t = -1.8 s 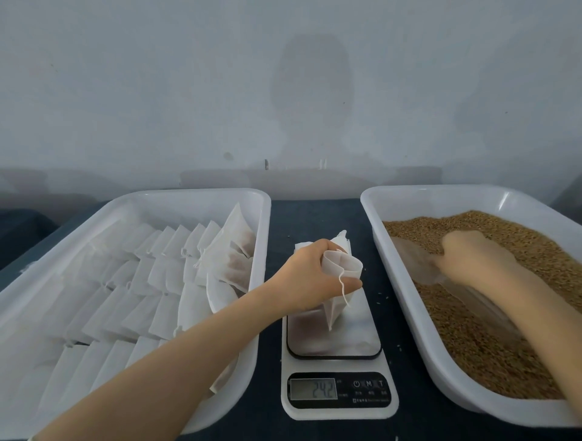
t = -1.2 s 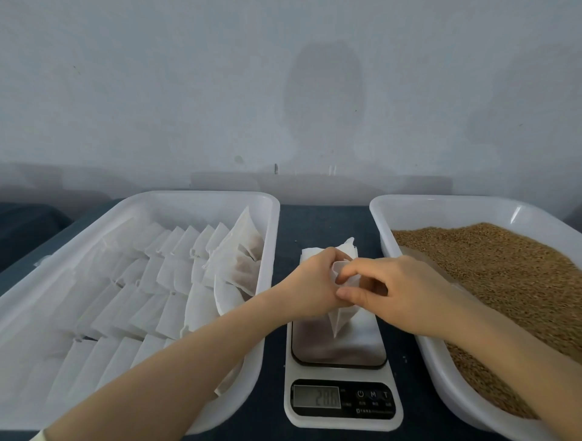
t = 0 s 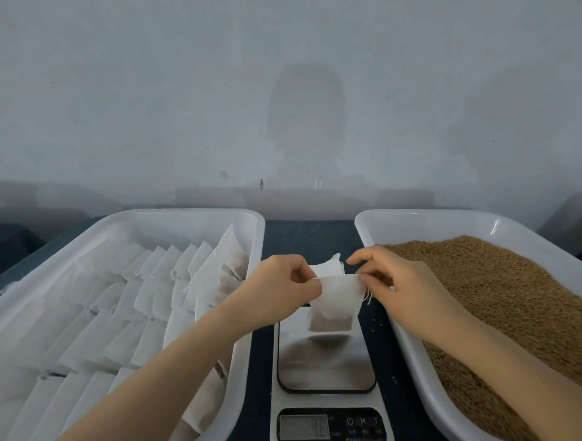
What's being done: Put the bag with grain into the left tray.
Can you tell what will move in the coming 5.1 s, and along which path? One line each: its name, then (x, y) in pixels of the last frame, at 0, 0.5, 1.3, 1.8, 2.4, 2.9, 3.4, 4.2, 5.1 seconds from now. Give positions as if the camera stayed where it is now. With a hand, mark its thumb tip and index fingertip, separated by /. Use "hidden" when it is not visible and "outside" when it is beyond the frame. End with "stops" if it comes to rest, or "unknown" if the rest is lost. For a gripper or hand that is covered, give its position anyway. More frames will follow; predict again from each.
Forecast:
white drawstring filter bag: (335, 302) (338, 307) (327, 309) (326, 309) (327, 310) (325, 314) (328, 322) (189, 216) (137, 239)
left hand: (319, 280)/(315, 286) (328, 302)/(321, 283) (322, 307)/(313, 305) (319, 307)/(315, 304) (322, 309)/(317, 298) (323, 300)/(309, 303) (332, 299)/(310, 314) (182, 202)/(183, 211) (126, 243)/(126, 248)
right hand: (360, 276)/(345, 262) (356, 282)/(341, 271) (353, 289)/(339, 276) (353, 291)/(338, 276) (351, 292)/(336, 276) (338, 310)/(331, 284) (330, 308)/(332, 305) (336, 309)/(324, 296) (315, 311)/(308, 319)

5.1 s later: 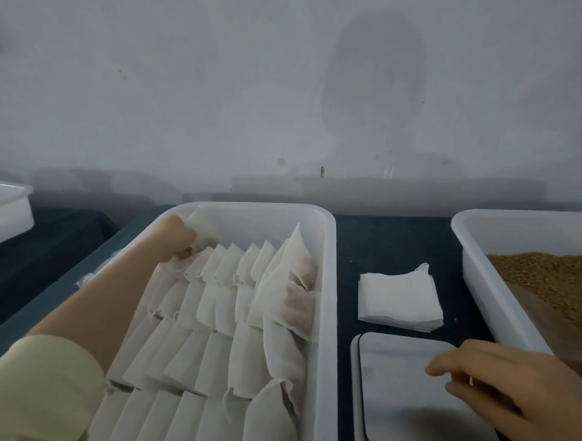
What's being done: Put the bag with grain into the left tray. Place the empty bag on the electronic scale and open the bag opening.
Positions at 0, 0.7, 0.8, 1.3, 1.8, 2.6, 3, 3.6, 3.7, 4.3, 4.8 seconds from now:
white drawstring filter bag: (398, 296) (398, 296) (398, 296) (398, 296) (415, 295) (468, 333) (503, 393) (480, 331) (477, 326) (440, 318) (449, 317)
left hand: (187, 237)/(187, 242) (264, 201)/(265, 201) (339, 223)/(335, 228) (395, 298)/(387, 307) (398, 281)/(387, 282) (455, 322)/(467, 314) (458, 332)/(469, 350) (460, 334)/(452, 344) (473, 345)/(461, 354) (471, 349)/(467, 360) (455, 327)/(444, 339)
right hand: (429, 368)/(415, 374) (466, 333)/(451, 329) (480, 318)/(461, 310) (490, 308)/(464, 296) (489, 311)/(465, 302) (490, 293)/(472, 299) (475, 316)/(514, 357) (485, 322)/(485, 317) (473, 338)/(450, 320) (466, 327)/(451, 353) (471, 326)/(452, 327)

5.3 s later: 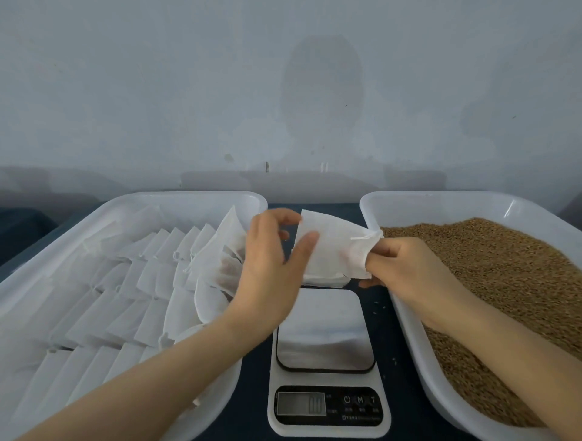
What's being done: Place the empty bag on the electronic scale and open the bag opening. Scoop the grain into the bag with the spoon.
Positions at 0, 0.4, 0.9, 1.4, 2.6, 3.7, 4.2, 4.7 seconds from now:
white drawstring filter bag: (332, 246) (328, 250) (332, 279) (328, 284) (332, 291) (315, 273) (315, 276) (314, 282)
clear plastic scoop: hidden hidden hidden (435, 283) (416, 256) (412, 212) (395, 236) (380, 246)
left hand: (316, 232)/(305, 222) (293, 230)/(284, 217) (351, 310)/(338, 251) (346, 299)/(336, 254) (349, 308)/(340, 260) (333, 282)/(323, 240) (339, 288)/(321, 244) (342, 294)/(322, 256)
right hand: (338, 251)/(335, 260) (344, 255)/(338, 263) (338, 275)/(340, 299) (427, 278)/(453, 290) (415, 266)/(432, 257) (429, 223)/(424, 202) (419, 236)/(402, 219) (408, 246)/(391, 227)

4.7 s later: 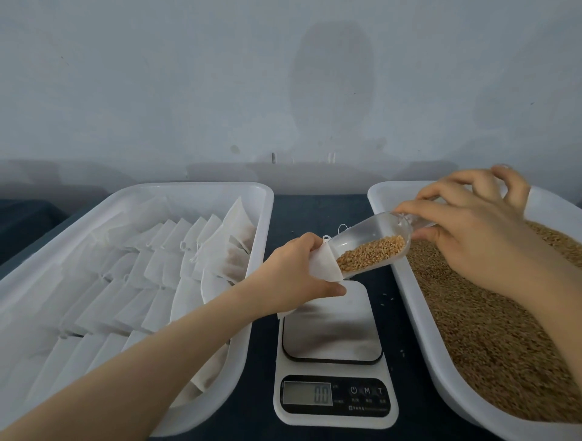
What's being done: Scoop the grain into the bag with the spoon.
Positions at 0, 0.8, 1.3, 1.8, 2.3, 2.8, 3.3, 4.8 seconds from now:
white drawstring filter bag: (320, 271) (324, 273) (326, 283) (330, 291) stops
clear plastic scoop: (389, 236) (383, 241) (382, 229) (388, 233) (486, 227) (488, 233) (455, 240) (441, 190)
left hand: (349, 285)/(328, 246) (357, 291)/(330, 254) (360, 288)/(336, 252) (358, 296)/(340, 255) (357, 299)/(342, 256) (355, 300)/(341, 261) stops
right hand: (418, 236)/(400, 217) (414, 229)/(396, 216) (412, 206)/(397, 194) (431, 212)/(412, 201) (496, 234)/(516, 214) (508, 255)/(511, 228) (461, 257)/(470, 236) (469, 200)/(463, 185)

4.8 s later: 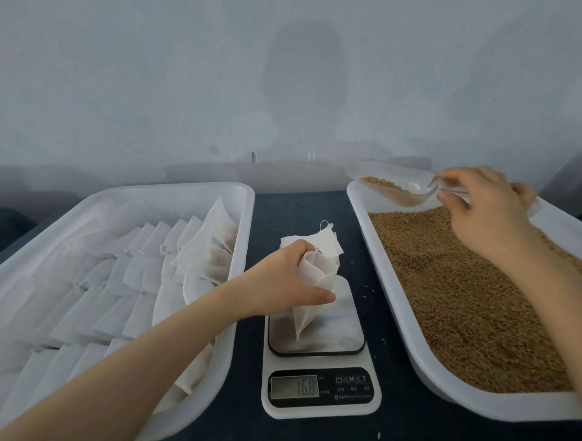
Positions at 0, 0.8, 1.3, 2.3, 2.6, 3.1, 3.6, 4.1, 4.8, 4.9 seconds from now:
white drawstring filter bag: (313, 287) (312, 287) (310, 288) (310, 292) (310, 291) (309, 292) (311, 290) (311, 289) (321, 295) (327, 292)
clear plastic scoop: (414, 184) (375, 224) (361, 228) (359, 230) (361, 232) (362, 231) (388, 226) (450, 261) (486, 300) (486, 300)
left hand: (337, 292)/(322, 257) (339, 284)/(323, 251) (341, 278)/(323, 247) (342, 277)/(324, 246) (341, 277)/(323, 245) (340, 278)/(325, 246) (336, 279)/(325, 249) (321, 269)/(329, 251) (313, 285)/(324, 223) (310, 284)/(326, 225)
right hand: (440, 193)/(434, 178) (412, 210)/(392, 197) (401, 205)/(382, 192) (400, 205)/(381, 193) (401, 214)/(383, 201) (402, 216)/(383, 204) (421, 216)/(406, 201) (466, 264)/(479, 268) (331, 266)/(302, 273) (336, 259)/(306, 266)

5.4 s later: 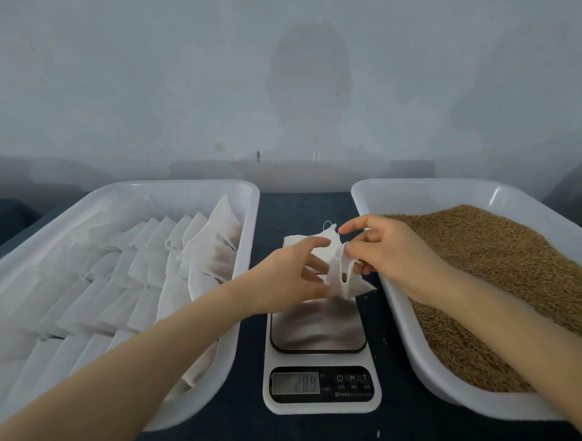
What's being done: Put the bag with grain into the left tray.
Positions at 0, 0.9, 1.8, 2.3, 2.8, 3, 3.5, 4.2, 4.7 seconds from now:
white drawstring filter bag: (346, 275) (327, 264) (323, 278) (323, 279) (323, 279) (323, 282) (316, 267) (159, 199) hidden
left hand: (338, 292)/(337, 245) (309, 253)/(310, 243) (304, 273)/(317, 259) (305, 275)/(319, 258) (306, 277)/(318, 258) (324, 290)/(322, 265) (309, 256)/(293, 272) (148, 205)/(148, 216) (233, 159)/(233, 157)
right hand: (345, 244)/(337, 230) (340, 255)/(337, 221) (336, 277)/(324, 245) (337, 275)/(325, 246) (336, 275)/(325, 247) (333, 277)/(328, 263) (343, 247)/(338, 246) (351, 237)/(338, 231) (360, 227)/(346, 223)

